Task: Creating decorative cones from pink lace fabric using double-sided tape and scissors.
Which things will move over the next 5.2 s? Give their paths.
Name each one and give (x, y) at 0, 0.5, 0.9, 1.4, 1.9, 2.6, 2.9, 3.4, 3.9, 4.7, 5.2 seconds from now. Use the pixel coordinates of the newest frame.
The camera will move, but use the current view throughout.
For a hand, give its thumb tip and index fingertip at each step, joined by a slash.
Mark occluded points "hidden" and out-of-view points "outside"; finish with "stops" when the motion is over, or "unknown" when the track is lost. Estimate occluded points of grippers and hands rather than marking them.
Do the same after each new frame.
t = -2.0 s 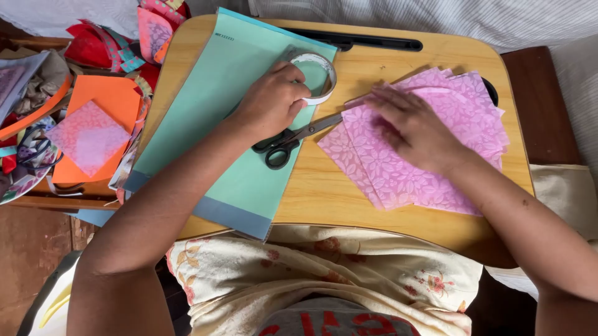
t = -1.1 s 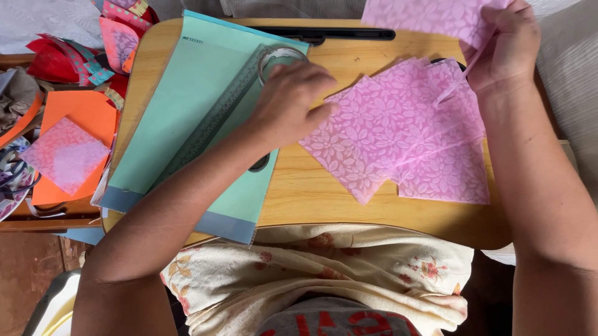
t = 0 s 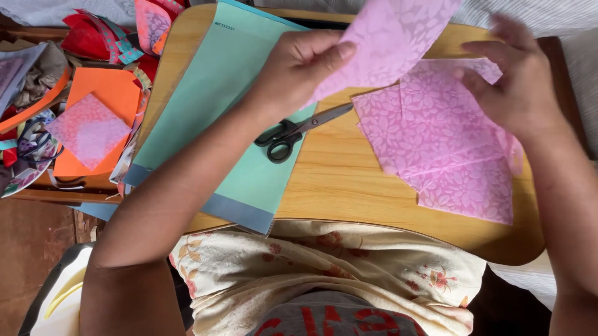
black-handled scissors: (297, 130) (298, 120) (299, 115) (271, 109) stops
pink lace fabric square: (392, 39) (379, 105) (367, 115) (357, 95) (353, 77) (342, 69) (342, 81) (339, 64) (341, 70) (338, 100) (337, 103)
left hand: (352, 50)/(355, 66) (327, 130)/(330, 95) (288, 124)/(295, 113) (326, 61)/(324, 64) (303, 50)/(312, 24) (343, 71)/(339, 71) (328, 68)/(322, 58) (313, 54)/(305, 49) (311, 54)/(315, 55) (311, 97)/(292, 112) (307, 101)/(297, 110)
right hand: (459, 74)/(465, 48) (398, 87)/(404, 77) (389, 95)/(392, 78) (376, 83)/(375, 70) (403, 95)/(380, 66) (396, 78)/(378, 65) (400, 65)/(354, 76) (380, 79)/(376, 71) (394, 71)/(387, 50) (417, 51)/(364, 57) (448, 43)/(365, 58)

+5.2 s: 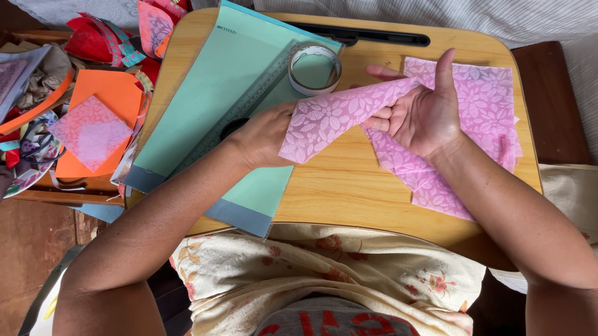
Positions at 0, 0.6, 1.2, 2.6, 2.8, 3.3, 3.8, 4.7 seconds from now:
white double-sided tape roll: (314, 70) (314, 70) (314, 70) (314, 70) (314, 70) (314, 70) (324, 61) (327, 108)
pink lace fabric square: (338, 113) (336, 118) (419, 31) (342, 100) (342, 102) (329, 137) (351, 140) (334, 139)
left hand: (308, 111)/(298, 120) (310, 114)/(310, 116) (278, 62)/(300, 51) (338, 72)/(348, 71) (343, 76)/(343, 71) (295, 28)/(303, 24) (308, 79)/(313, 74) (322, 114)/(341, 109)
right hand: (451, 55)/(366, 68) (443, 56)/(367, 72) (498, 28)/(499, 10) (371, 129)/(363, 93) (374, 130)/(363, 101) (389, 143)/(367, 125) (397, 100)/(368, 95) (358, 120)/(345, 108)

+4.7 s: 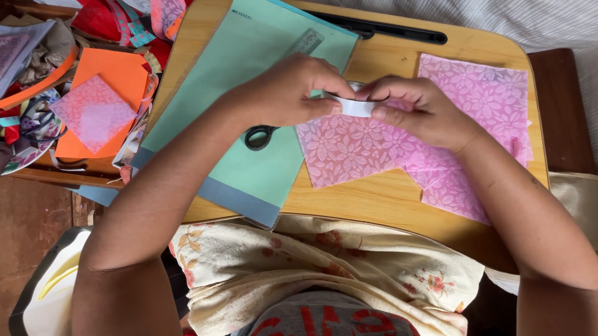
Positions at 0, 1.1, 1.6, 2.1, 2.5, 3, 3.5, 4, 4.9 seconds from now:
white double-sided tape roll: (351, 101) (375, 56) (370, 54) (366, 65) (364, 68) (363, 50) (363, 54) (362, 41) (357, 18)
left hand: (338, 108)/(358, 103) (365, 68)/(364, 61) (359, 62)/(378, 53) (355, 77)/(375, 66) (360, 82)/(376, 66) (358, 73)/(371, 51) (360, 72)/(373, 49) (363, 59)/(372, 43) (366, 57)/(356, 53)
right hand: (374, 116)/(360, 103) (403, 58)/(395, 54) (394, 53)/(386, 54) (389, 74)/(383, 70) (379, 77)/(381, 73) (369, 67)/(378, 40) (372, 66)/(379, 47) (382, 57)/(385, 41) (365, 54)/(376, 22)

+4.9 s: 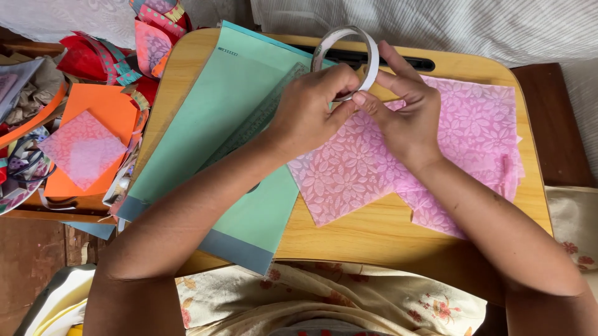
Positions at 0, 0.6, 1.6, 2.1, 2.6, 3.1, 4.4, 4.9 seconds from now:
white double-sided tape roll: (346, 62) (336, 69) (337, 136) (322, 149) (336, 149) (332, 157) (334, 150) (329, 118)
black-handled scissors: (254, 185) (254, 185) (254, 185) (272, 153) (251, 125) (277, 120) (259, 103) (257, 107)
small white tape strip: hidden hidden hidden hidden hidden hidden (350, 77) (364, 16)
left hand: (358, 97)/(347, 95) (359, 100)/(348, 93) (287, 125)/(287, 119) (243, 161)/(252, 149) (238, 151)/(242, 109) (245, 131)/(279, 101) (234, 125)/(239, 108) (238, 130)/(231, 117)
right hand: (357, 94)/(366, 62) (370, 81)/(377, 73) (347, 122)/(361, 66) (345, 136)/(376, 76) (356, 138)/(375, 79) (348, 136)/(364, 76) (354, 137)/(367, 67) (347, 89)/(385, 19)

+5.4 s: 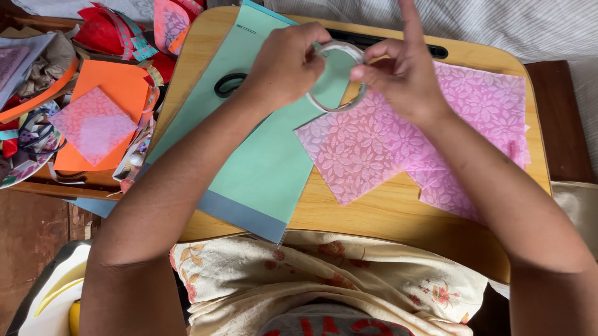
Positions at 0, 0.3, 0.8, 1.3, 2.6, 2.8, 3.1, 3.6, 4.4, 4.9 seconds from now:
white double-sided tape roll: (335, 77) (295, 88) (288, 86) stops
pink lace fabric square: (350, 149) (350, 149) (380, 130) (347, 142) (332, 113) (332, 114) (331, 113) (336, 115) stops
small white tape strip: (402, 17) (414, 27) (456, 20) (439, 47) (404, 105) (396, 118) (388, 127) (386, 130) (407, 103) (387, 127)
left hand: (317, 58)/(329, 50) (288, 58)/(290, 67) (359, 108)/(356, 103) (341, 109)/(348, 95) (368, 163)/(372, 122) (368, 165)/(373, 120) (366, 165)/(371, 121) (385, 117)/(384, 117) (400, 89)/(406, 86) (387, 112)/(382, 117)
right hand: (354, 73)/outside (391, 106)/(426, 26) (418, 98)/(469, 29) (391, 131)/(455, 54) (424, 117)/(419, 93) (415, 125)/(404, 106) (402, 134)/(393, 116) (393, 141)/(391, 122) (376, 149)/(387, 110) (380, 160)/(384, 110)

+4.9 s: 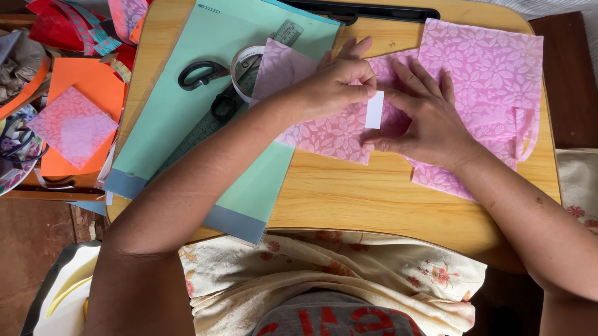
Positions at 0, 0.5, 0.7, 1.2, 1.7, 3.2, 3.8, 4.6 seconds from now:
left hand: (373, 92)/(368, 98) (373, 97)/(367, 109) (372, 97)/(367, 108) (375, 101)/(359, 105) (374, 103)/(359, 106) (377, 95)/(373, 97) (377, 140)/(367, 112) (362, 182)/(370, 129)

